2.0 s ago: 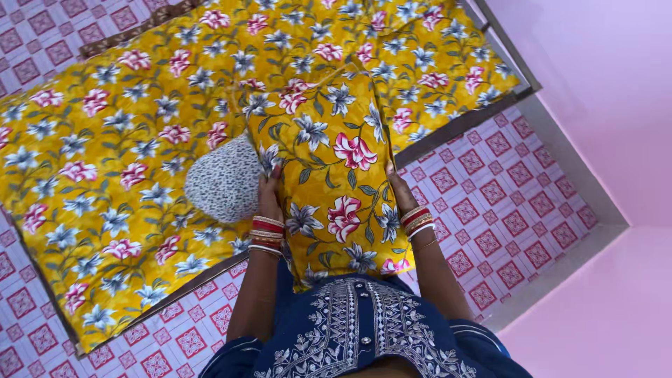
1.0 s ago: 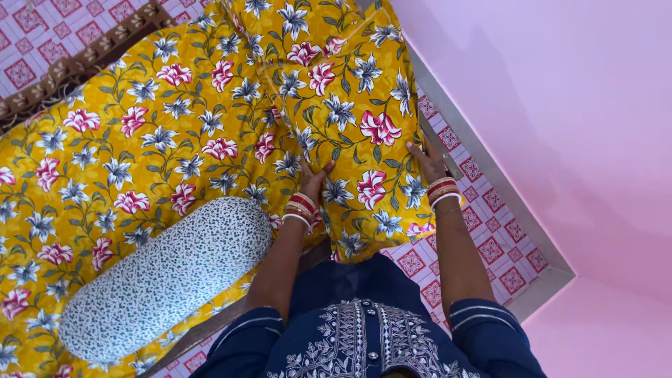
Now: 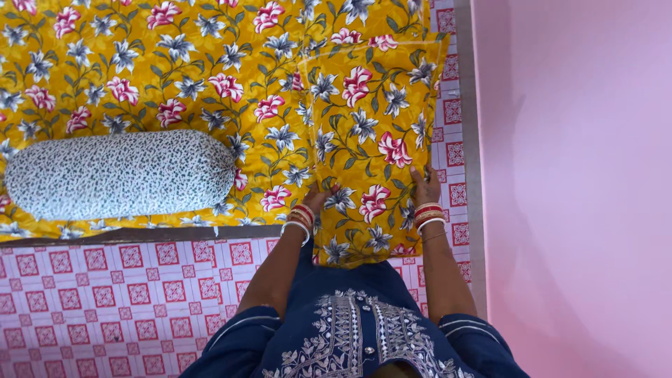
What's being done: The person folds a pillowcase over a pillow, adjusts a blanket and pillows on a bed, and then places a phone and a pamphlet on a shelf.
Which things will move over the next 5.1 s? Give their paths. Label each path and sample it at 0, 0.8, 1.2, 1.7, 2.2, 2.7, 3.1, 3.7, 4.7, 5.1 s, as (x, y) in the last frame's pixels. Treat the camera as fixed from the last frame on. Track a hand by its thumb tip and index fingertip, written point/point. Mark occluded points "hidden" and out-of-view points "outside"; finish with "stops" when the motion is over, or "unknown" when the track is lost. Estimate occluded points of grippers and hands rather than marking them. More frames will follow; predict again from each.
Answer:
yellow floral pillow: (370, 152) (366, 147) (362, 144) (368, 143) (377, 151) (375, 148) (370, 151) (358, 152) (308, 155) (308, 155)
white patterned bolster: (121, 174) (121, 174) (121, 174) (121, 174) (121, 174) (121, 174) (121, 174) (121, 174) (148, 164) (146, 167)
left hand: (337, 186)/(322, 178) (334, 183)/(317, 172) (325, 177)/(319, 164) (327, 179)/(321, 163) (342, 180)/(330, 164) (342, 178)/(317, 163) (338, 174)/(314, 160) (335, 172)/(316, 152) (51, 189)/(12, 192) (19, 186)/(11, 177)
right hand: (412, 170)/(425, 165) (409, 167)/(413, 158) (390, 169)/(404, 153) (403, 169)/(422, 147) (420, 174)/(432, 162) (399, 157)/(412, 132) (402, 162)/(420, 141) (398, 155)/(411, 134) (178, 177)/(215, 153) (180, 174)/(206, 154)

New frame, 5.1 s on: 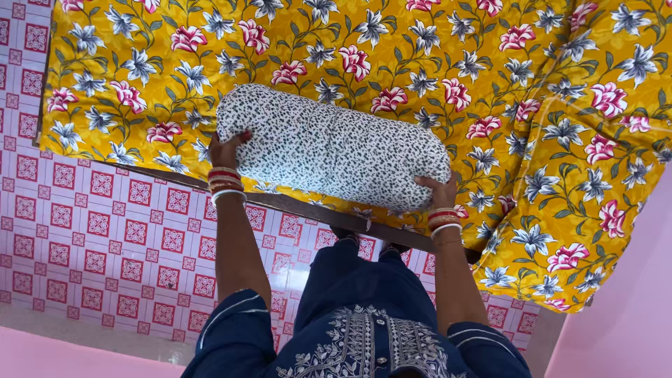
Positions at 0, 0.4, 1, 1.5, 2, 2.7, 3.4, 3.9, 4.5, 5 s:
white patterned bolster: (332, 147) (356, 161) (352, 159) (359, 156) (359, 156) hidden hidden hidden hidden hidden
left hand: (249, 137)/(235, 123) (277, 149)/(243, 139) (298, 160)/(278, 145) (310, 215)/(291, 203) (170, 249)/(154, 236) outside outside outside outside outside
right hand: (419, 180)/(440, 166) (442, 189)/(480, 168) (415, 193)/(431, 171) (364, 168)/(375, 146) (146, 214)/(140, 194) outside outside outside outside outside

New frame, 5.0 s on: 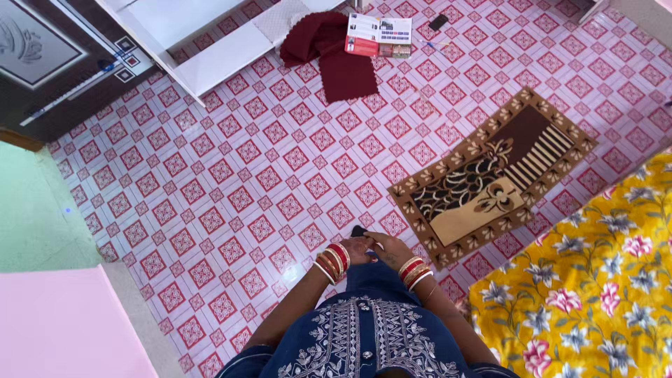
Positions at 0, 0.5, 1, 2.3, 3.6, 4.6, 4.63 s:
maroon and white cloths: (326, 50) (326, 50) (326, 50) (326, 50) (388, 14) (416, 41) (419, 38)
MBA pamphlet: (379, 36) (379, 36) (379, 36) (397, 38) (405, 23) stops
left hand: (377, 260)/(377, 243) (343, 118)/(347, 108) (370, 17)/(374, 18) (371, 22)/(378, 27) outside outside outside
right hand: (371, 243)/(367, 230) (346, 92)/(345, 92) (380, 4)/(379, 8) (415, 34)/(421, 42) outside outside outside

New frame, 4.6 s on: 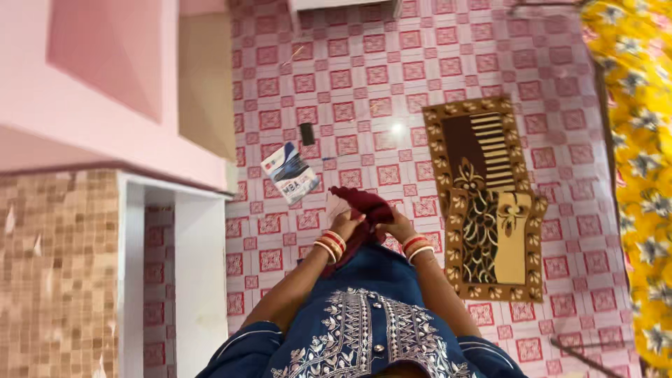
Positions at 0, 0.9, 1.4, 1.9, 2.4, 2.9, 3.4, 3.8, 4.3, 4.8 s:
maroon and white cloths: (359, 215) outside outside outside hidden hidden hidden hidden hidden hidden
MBA pamphlet: (290, 173) (290, 173) (290, 173) (290, 173) (290, 173) (290, 173) (290, 173) (290, 171) (285, 158) (290, 149)
left hand: (365, 217)/(359, 216) outside outside (647, 122)/(639, 74) (465, 29)/outside (340, 87)/(318, 84) (298, 167)/(290, 169) (290, 187)/(276, 189) (284, 166)/(279, 167) (287, 157)/(281, 155)
right hand: (377, 227)/(379, 210) outside outside outside (470, 25)/(473, 15) (343, 78)/(339, 80) (306, 140)/(306, 142) (303, 164)/(301, 160) (303, 139)/(305, 124) (307, 142)/(312, 135)

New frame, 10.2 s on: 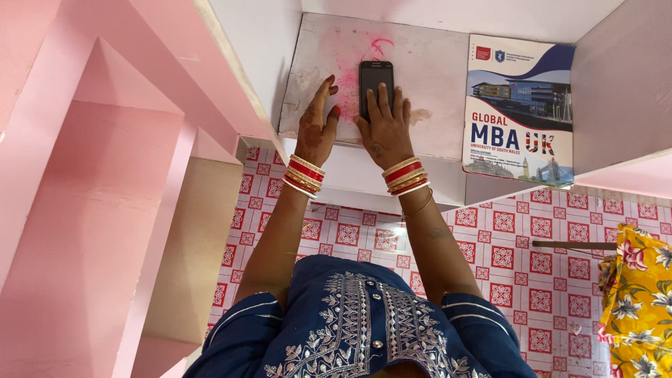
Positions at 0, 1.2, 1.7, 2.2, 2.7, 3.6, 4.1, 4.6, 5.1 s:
black phone: (376, 88) (315, 95) hidden hidden hidden hidden hidden hidden hidden
blue pen: hidden hidden hidden (313, 306) (313, 306) (310, 295) (310, 296) (310, 301) (324, 328)
thin pink and yellow paintbrush: hidden hidden hidden (355, 291) (355, 291) (328, 257) (314, 241) (316, 280) (344, 321)
thin pink and yellow pencil: hidden hidden (300, 236) (300, 236) (300, 236) (300, 236) (306, 240) (321, 286) (338, 326)
left hand: (335, 110)/(327, 76) (330, 185)/(309, 164) (382, 312)/(365, 290) (377, 350)/(366, 335) (331, 326)/(326, 317) (314, 297)/(310, 296) (311, 299)/(304, 296) (314, 293)/(317, 295) (321, 335)/(316, 319)
right hand: (356, 118)/(371, 90) (313, 119)/(324, 77) (387, 278)/(387, 261) (384, 321)/(383, 319) (361, 300)/(359, 299) (313, 234)/(307, 226) (310, 241)/(307, 234) (317, 287)/(317, 282) (332, 319)/(337, 324)

